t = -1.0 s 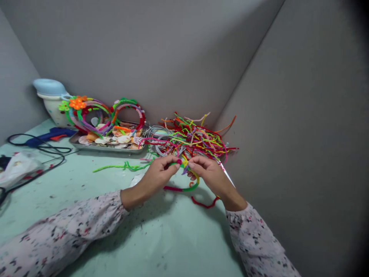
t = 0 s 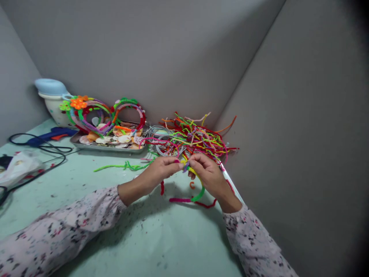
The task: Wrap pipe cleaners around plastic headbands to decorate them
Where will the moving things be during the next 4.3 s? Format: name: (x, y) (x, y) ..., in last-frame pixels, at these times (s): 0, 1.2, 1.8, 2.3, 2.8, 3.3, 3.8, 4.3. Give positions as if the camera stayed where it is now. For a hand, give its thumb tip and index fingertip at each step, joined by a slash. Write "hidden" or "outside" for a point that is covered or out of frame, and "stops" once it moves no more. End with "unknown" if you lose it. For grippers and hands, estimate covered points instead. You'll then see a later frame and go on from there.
left hand: (183, 166)/(177, 173) (186, 174)/(175, 178) (190, 176)/(188, 172) (191, 177)/(186, 175) (189, 178)/(185, 176) (189, 177)/(185, 177) (190, 175)/(189, 176) (189, 170)/(186, 171)
right hand: (190, 161)/(189, 165) (190, 166)/(190, 168) (194, 162)/(192, 163) (191, 163)/(191, 165) (189, 171)/(190, 165) (188, 172)/(187, 165) (191, 168)/(188, 165) (191, 165)/(189, 164)

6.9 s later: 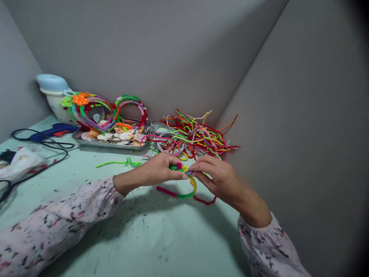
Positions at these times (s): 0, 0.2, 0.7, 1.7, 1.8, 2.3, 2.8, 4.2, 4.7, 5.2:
multicolored pipe-cleaner headband: (186, 171) (186, 171) (186, 170) (186, 175) (186, 174) (187, 164) (186, 162) (181, 159) (176, 154) (169, 151)
left hand: (187, 178)/(177, 178) (188, 177)/(179, 179) (182, 171)/(181, 174) (186, 181)/(180, 182) (184, 179)/(180, 181) (188, 170)/(183, 173) (185, 159)/(184, 166) (184, 163)/(184, 160) (177, 158)/(177, 158) (170, 153)/(170, 156)
right hand: (195, 173)/(189, 172) (194, 173)/(189, 174) (192, 170)/(191, 176) (194, 176)/(190, 177) (194, 176)/(192, 177) (195, 170)/(190, 163) (191, 167)/(189, 164) (187, 162)/(185, 159) (181, 154)/(179, 153) (172, 152)/(170, 152)

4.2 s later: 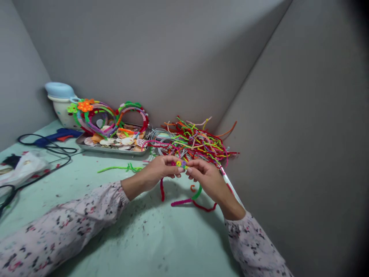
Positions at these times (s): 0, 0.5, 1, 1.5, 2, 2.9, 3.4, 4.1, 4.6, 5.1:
multicolored pipe-cleaner headband: (182, 165) (176, 161) (170, 157) (170, 157) (172, 160) (174, 160) (173, 160) (173, 161) (172, 160) (170, 164)
left hand: (185, 170)/(185, 166) (177, 165)/(178, 164) (171, 159)/(171, 162) (169, 157)/(169, 164) (174, 164)/(176, 164) (176, 167)/(176, 165) (173, 164)/(173, 165) (173, 164)/(171, 166) (175, 163)/(176, 162) (176, 166)/(175, 170)
right hand: (187, 169)/(186, 166) (182, 161)/(180, 159) (172, 158)/(171, 158) (174, 155)/(171, 156) (174, 157)/(171, 158) (177, 157)/(173, 157) (175, 160)/(173, 159) (174, 161)/(175, 161) (176, 156)/(174, 157) (174, 159)/(172, 160)

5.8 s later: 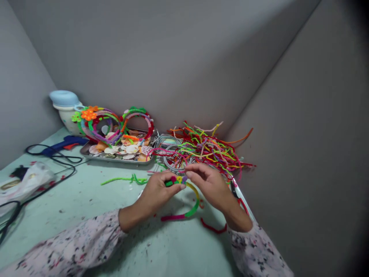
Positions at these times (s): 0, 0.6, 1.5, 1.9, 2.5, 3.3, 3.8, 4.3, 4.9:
multicolored pipe-cleaner headband: (182, 182) (178, 176) (175, 172) (176, 171) (176, 172) (175, 172) (176, 174) (182, 164) (178, 168)
left hand: (184, 185)/(181, 189) (182, 181)/(181, 180) (174, 168)/(174, 175) (174, 168)/(176, 173) (176, 173)/(178, 174) (178, 176)/(175, 182) (179, 177)/(174, 184) (173, 165)/(174, 169) (173, 165)/(173, 168)
right hand: (186, 175)/(183, 172) (183, 179)/(179, 172) (179, 174)/(175, 178) (180, 173)/(178, 177) (180, 176)/(178, 175) (180, 174)/(179, 172) (180, 174)/(179, 174) (193, 165)/(190, 164) (188, 169)/(186, 168)

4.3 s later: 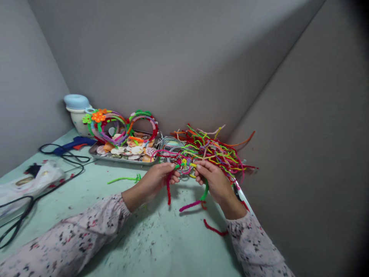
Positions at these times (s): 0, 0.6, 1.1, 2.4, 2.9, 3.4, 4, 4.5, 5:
multicolored pipe-cleaner headband: (186, 165) (182, 168) (184, 159) hidden (109, 115) stops
right hand: (197, 166)/(194, 165) (192, 169)/(189, 169) (196, 164)/(194, 162) (190, 172)/(186, 172) (189, 174)/(185, 173) (211, 176)/(208, 177) (178, 170)/(177, 169) (180, 165)/(180, 165) (172, 141)/(171, 141)

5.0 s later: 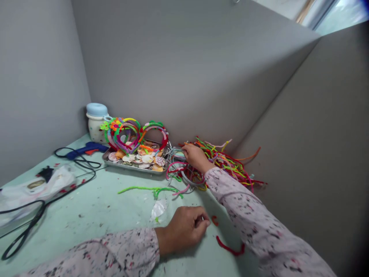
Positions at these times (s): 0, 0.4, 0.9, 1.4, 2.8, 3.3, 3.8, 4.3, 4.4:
plain gray plastic headband: (181, 150) (180, 147) (193, 134) (225, 194) (213, 196) (212, 195) (218, 209) stops
red pipe cleaner: (232, 251) (232, 251) (232, 251) (232, 251) (245, 255) (229, 217) (221, 200) (218, 200) (218, 199)
left hand: (206, 224)/(209, 227) (205, 225)/(208, 227) (206, 221)/(208, 225) (200, 200)/(203, 200) (199, 197)/(199, 205) (200, 200)/(199, 196) (210, 211)/(211, 208) (206, 208)/(209, 209) (205, 206)/(206, 203)
right hand: (185, 152)/(183, 152) (185, 146)/(185, 147) (199, 129)/(193, 124) (223, 182)/(219, 176) (239, 231)/(236, 228) (231, 223)/(233, 226) (224, 189)/(222, 190) (229, 187)/(227, 187) (229, 186)/(228, 188)

